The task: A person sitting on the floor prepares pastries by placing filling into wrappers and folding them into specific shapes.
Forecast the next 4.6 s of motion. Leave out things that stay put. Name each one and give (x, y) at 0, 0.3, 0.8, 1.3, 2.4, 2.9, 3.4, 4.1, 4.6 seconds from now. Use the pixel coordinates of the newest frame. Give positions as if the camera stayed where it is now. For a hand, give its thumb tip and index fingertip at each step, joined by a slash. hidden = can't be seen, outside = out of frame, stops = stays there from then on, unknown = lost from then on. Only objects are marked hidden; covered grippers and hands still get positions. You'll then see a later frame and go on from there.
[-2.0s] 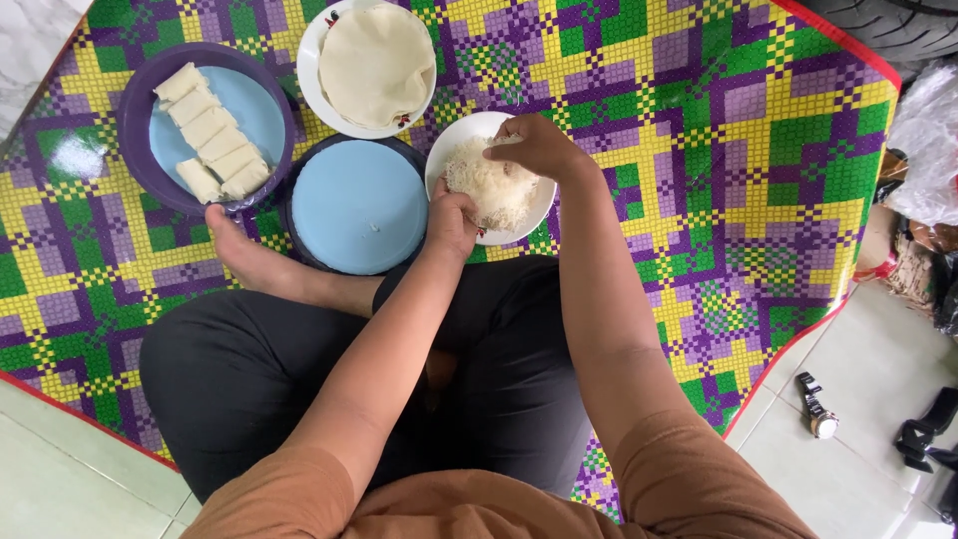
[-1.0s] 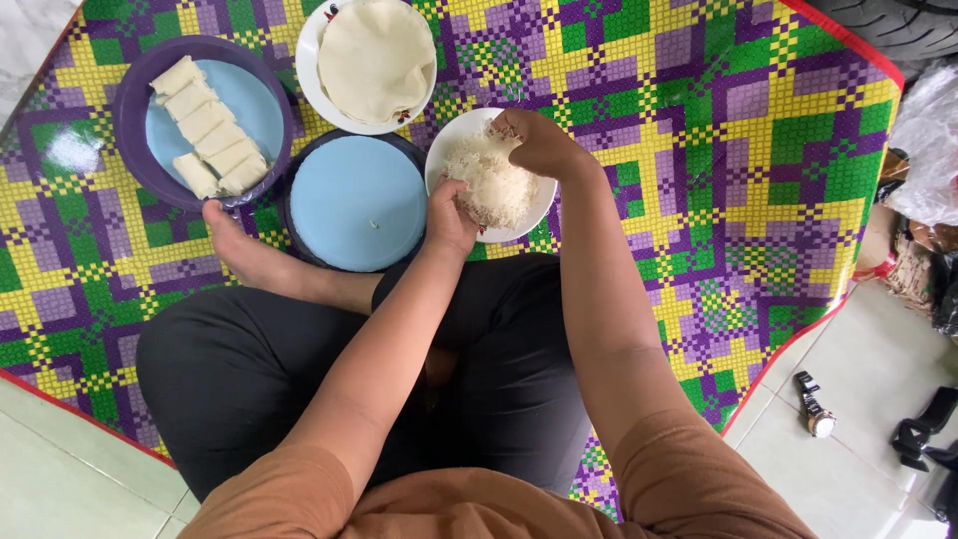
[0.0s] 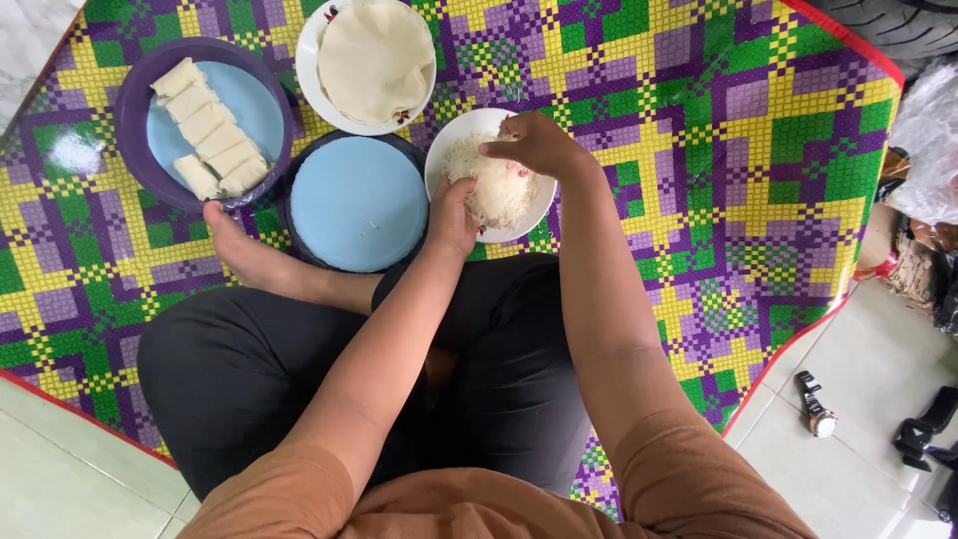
left hand: (474, 180)/(461, 165) (468, 172)/(458, 165) (472, 166)/(463, 159) (481, 200)/(458, 160) (475, 181)/(455, 160) (479, 184)/(467, 161) (513, 215)/(498, 177) (461, 178)/(437, 168) (464, 181)/(442, 167)
right hand: (491, 153)/(500, 149) (489, 161)/(497, 149) (514, 158)/(494, 150) (527, 158)/(492, 145) (499, 159)/(491, 145) (507, 153)/(504, 137) (504, 137)/(499, 128) (496, 142)/(500, 133) (491, 143)/(498, 135)

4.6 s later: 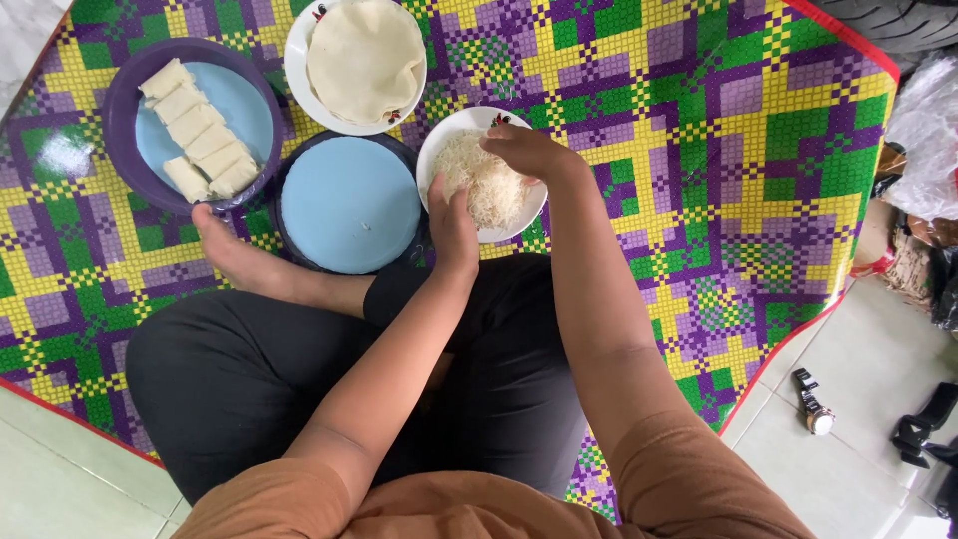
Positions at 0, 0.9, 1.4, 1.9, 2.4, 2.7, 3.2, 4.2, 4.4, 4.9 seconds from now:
left hand: (460, 182)/(438, 168) (451, 174)/(443, 169) (442, 166)/(453, 171) (437, 166)/(452, 165) (437, 158)/(452, 157) (434, 154)/(446, 152) (432, 159)/(446, 153) (421, 175)/(447, 155) stops
right hand: (487, 143)/(494, 135) (471, 143)/(486, 149) (469, 146)/(479, 148) (476, 142)/(491, 135) (472, 135)/(482, 131) (472, 131)/(481, 132) (476, 133)/(486, 132) (480, 127)/(475, 136) (479, 122)/(473, 132) (480, 117)/(471, 131)

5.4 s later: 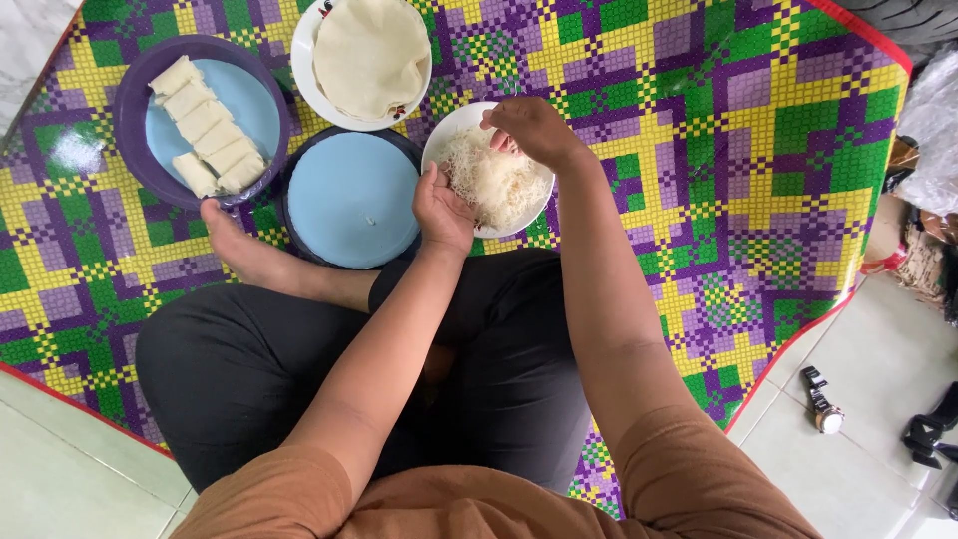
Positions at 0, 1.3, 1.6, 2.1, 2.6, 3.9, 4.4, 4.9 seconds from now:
pile of shredded white filling: (493, 178) (483, 164) (483, 164) (483, 164) (486, 153) (492, 168) stops
left hand: (430, 167)/(458, 152) (485, 167)/(486, 164) (513, 200)/(506, 185) (503, 194)/(505, 172) (459, 173)/(465, 163) (483, 174)/(456, 134) (476, 171)/(452, 137) (470, 171)/(469, 135)
right hand: (488, 116)/(484, 129) (483, 113)/(484, 142) (492, 129)/(503, 173) (492, 112)/(490, 148) (471, 191)/(479, 215) (487, 136)/(501, 129) (480, 140)/(491, 136) (482, 122)/(483, 128)

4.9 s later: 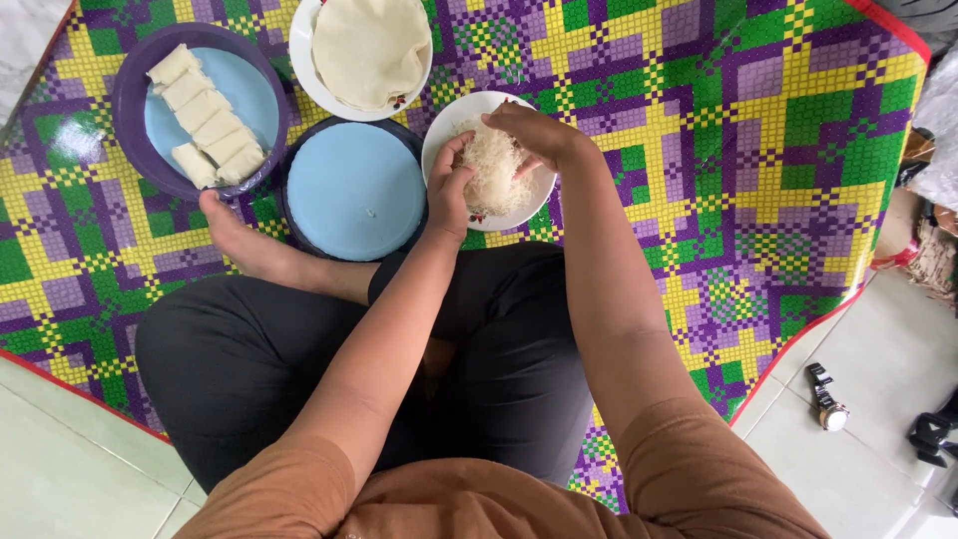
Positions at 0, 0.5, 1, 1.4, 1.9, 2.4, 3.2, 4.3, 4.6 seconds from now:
left hand: (472, 166)/(472, 129) (466, 167)/(472, 137) (456, 152)/(473, 161) (461, 160)/(468, 158) (463, 163)/(460, 144) (472, 158)/(465, 131) (455, 154)/(439, 140) (450, 145)/(449, 124) (444, 149)/(445, 127)
right hand: (484, 116)/(486, 122) (491, 96)/(481, 114) (484, 119)/(489, 157) (487, 131)/(498, 151) (483, 180)/(490, 188) (477, 158)/(487, 161) (486, 143)/(503, 139) (474, 125)/(481, 128) (472, 119)/(473, 129)

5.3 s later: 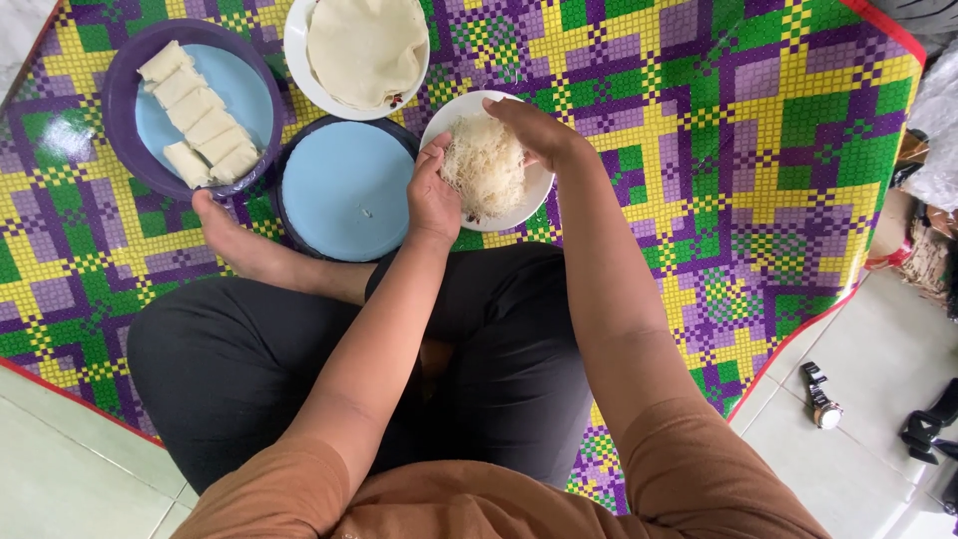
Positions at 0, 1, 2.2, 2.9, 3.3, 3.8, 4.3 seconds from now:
left hand: (436, 155)/(446, 138) (431, 155)/(444, 135) (439, 151)/(463, 134) (453, 156)/(474, 145) (447, 157)/(461, 143) stops
right hand: (490, 100)/(490, 108) (498, 79)/(488, 125) (479, 104)/(472, 133) (488, 105)/(494, 137) (486, 115)/(494, 144) (482, 114)/(492, 137) (480, 105)/(484, 130)

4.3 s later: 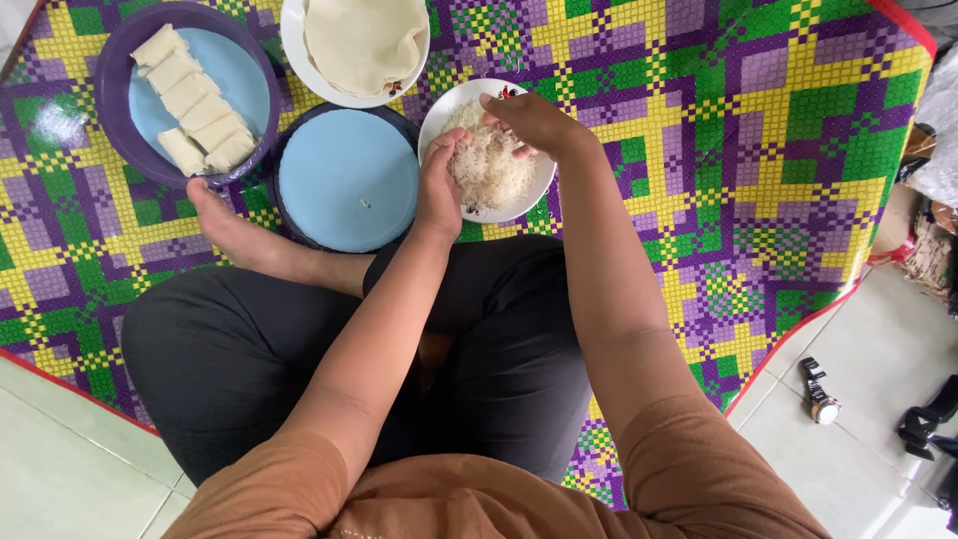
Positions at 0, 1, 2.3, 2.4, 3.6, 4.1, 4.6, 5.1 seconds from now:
left hand: (446, 146)/(463, 132) (454, 148)/(467, 126) (437, 135)/(455, 110) (437, 134)/(456, 109) (432, 131)/(425, 103) (432, 142)/(431, 107) (433, 145)/(446, 112) (439, 143)/(450, 116)
right hand: (483, 99)/(486, 124) (483, 117)/(489, 158) (472, 109)/(481, 142) (478, 109)/(486, 139) (461, 124)/(471, 128) (473, 115)/(479, 92) (474, 114)/(476, 92) (473, 114)/(471, 95)

